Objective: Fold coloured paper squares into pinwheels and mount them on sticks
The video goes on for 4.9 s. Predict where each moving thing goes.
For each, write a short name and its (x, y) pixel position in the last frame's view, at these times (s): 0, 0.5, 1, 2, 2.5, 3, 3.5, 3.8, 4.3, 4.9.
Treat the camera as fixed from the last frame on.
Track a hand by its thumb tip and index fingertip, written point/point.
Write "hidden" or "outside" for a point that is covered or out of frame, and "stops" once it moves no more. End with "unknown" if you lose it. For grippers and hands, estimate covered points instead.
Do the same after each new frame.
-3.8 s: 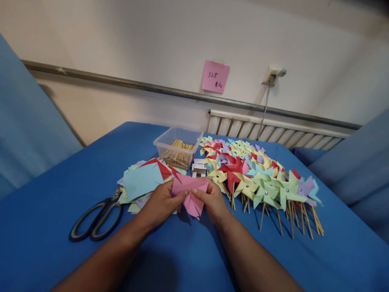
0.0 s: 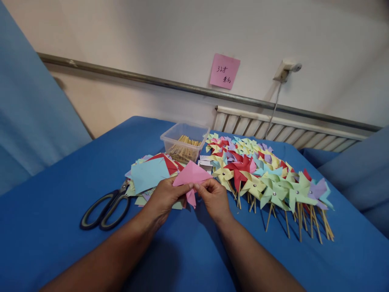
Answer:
pink paper pinwheel: (191, 179) (192, 179) (195, 193) (195, 181) (189, 179) (193, 182) (194, 182) (193, 187) (194, 202) (199, 184)
left hand: (196, 183)/(194, 185) (198, 183)/(194, 184) (195, 196)/(196, 187) (193, 181)/(192, 185) (187, 178)/(189, 179) (194, 184)/(191, 189) (196, 185)/(192, 189) (194, 189)/(192, 188) (195, 200)/(190, 196) (201, 183)/(201, 180)
right hand: (195, 184)/(201, 191) (195, 183)/(200, 191) (201, 184)/(201, 178) (205, 178)/(206, 174) (193, 192)/(192, 183) (193, 188)/(198, 193) (192, 187)/(199, 194) (205, 181)/(208, 175) (192, 198)/(195, 184) (199, 180)/(204, 177)

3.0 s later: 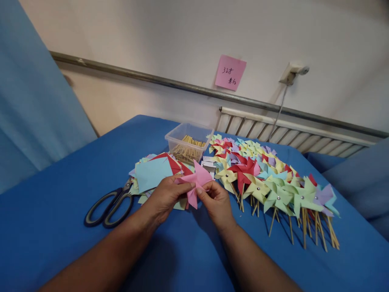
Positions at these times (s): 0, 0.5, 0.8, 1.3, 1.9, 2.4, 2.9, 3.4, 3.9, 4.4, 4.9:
pink paper pinwheel: (197, 182) (197, 182) (197, 188) (197, 203) (203, 184) (190, 176) (192, 179) (197, 183) (197, 183) (199, 187) (200, 188)
left hand: (199, 185)/(195, 189) (200, 186)/(196, 189) (198, 189)/(195, 188) (199, 201)/(194, 196) (205, 184)/(205, 181) (190, 177)/(189, 174) (191, 180)/(192, 178) (200, 186)/(197, 186) (200, 187)/(197, 188) (202, 189)/(203, 184) (200, 187)/(197, 183)
right hand: (197, 189)/(201, 194) (196, 188)/(203, 195) (209, 182)/(212, 176) (196, 199)/(198, 185) (203, 180)/(208, 177) (210, 181)/(214, 172) (195, 192)/(195, 192) (198, 186)/(204, 192) (198, 186)/(204, 193) (200, 186)/(207, 175) (200, 187)/(206, 178)

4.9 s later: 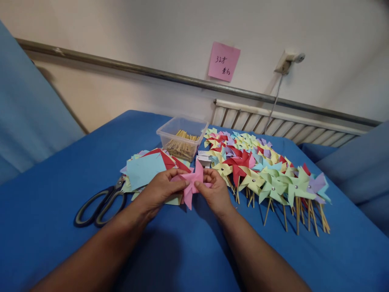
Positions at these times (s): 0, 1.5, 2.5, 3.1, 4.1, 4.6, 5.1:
pink paper pinwheel: (194, 183) (184, 172) stops
left hand: (193, 183)/(191, 178) (186, 171)/(182, 172) (186, 170)/(181, 172) stops
right hand: (194, 182)/(200, 173) (199, 183)/(196, 182) (197, 184)/(196, 185) (197, 186)/(195, 187) (196, 192)/(194, 192) (195, 187)/(194, 187) (197, 187)/(195, 187)

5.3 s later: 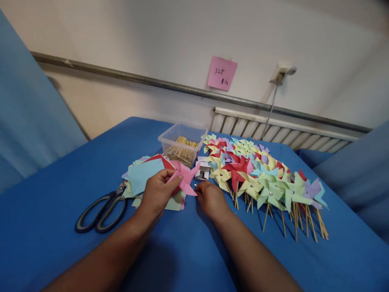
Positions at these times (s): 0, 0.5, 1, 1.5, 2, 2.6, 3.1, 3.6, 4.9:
pink paper pinwheel: (184, 177) (185, 178) (189, 182) (190, 183) (190, 182) (191, 182) (191, 182) (193, 181) (196, 183)
left hand: (185, 176)/(180, 178) (185, 178)/(182, 179) (194, 183)/(188, 183) (195, 185)/(190, 184) (194, 185)/(190, 186) (194, 187)/(192, 186) (192, 187)/(192, 186) (191, 187)/(191, 186) (196, 187)/(192, 186)
right hand: (198, 193)/(195, 193) (201, 190)/(199, 191) (195, 185)/(196, 188) (195, 186)/(196, 188) (195, 187)/(195, 189) (195, 187)/(195, 189) (194, 187)/(195, 189) (195, 185)/(201, 173) (196, 185)/(197, 180)

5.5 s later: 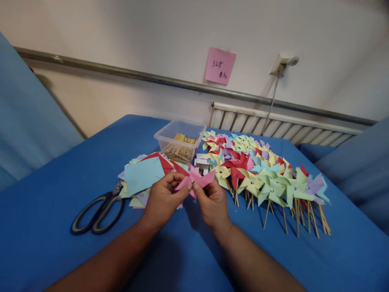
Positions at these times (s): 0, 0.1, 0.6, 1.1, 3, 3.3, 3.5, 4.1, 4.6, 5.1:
pink paper pinwheel: (194, 180) (194, 180) (193, 173) (184, 180) (192, 191) (191, 190) (192, 191) (191, 186) (190, 182) (190, 182)
wooden stick: hidden hidden hidden hidden hidden hidden hidden hidden (202, 188) (192, 206)
left hand: (195, 184)/(188, 183) (196, 184)/(188, 183) (189, 180)/(189, 182) (187, 180)/(185, 184) (194, 190)/(192, 194) (193, 190)/(192, 192) (193, 190)/(192, 192) (194, 185)/(192, 188) (193, 183)/(190, 185) (192, 184)/(188, 187)
right hand: (194, 184)/(194, 186) (194, 184)/(195, 187) (201, 183)/(196, 181) (195, 184)/(188, 184) (182, 156)/(184, 154) (185, 158)/(186, 155) (186, 157)/(186, 154) (204, 148)/(206, 155) (207, 185)/(212, 192) (192, 214)/(191, 215)

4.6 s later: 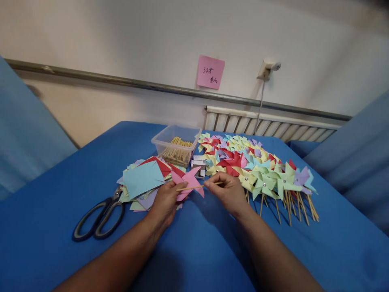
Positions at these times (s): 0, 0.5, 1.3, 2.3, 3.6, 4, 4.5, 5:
pink paper pinwheel: (188, 182) (187, 183) (190, 186) (191, 188) (192, 189) (195, 186) (201, 181) (199, 184)
wooden stick: (199, 187) (191, 204) (202, 213) (201, 199) (199, 197) (200, 195) (208, 204) (207, 208)
left hand: (191, 183)/(188, 185) (190, 184)/(187, 187) (194, 184)/(193, 188) (195, 185)/(194, 193) (195, 187)/(194, 194) (197, 188)/(194, 193) (190, 180)/(194, 182) (194, 181)/(196, 179)
right hand: (204, 183)/(209, 189) (192, 211)/(191, 213) (191, 200)/(195, 206) (195, 194)/(199, 198) (194, 195)/(200, 198) (195, 193)/(202, 197) (201, 185)/(203, 192) (202, 190)/(201, 197)

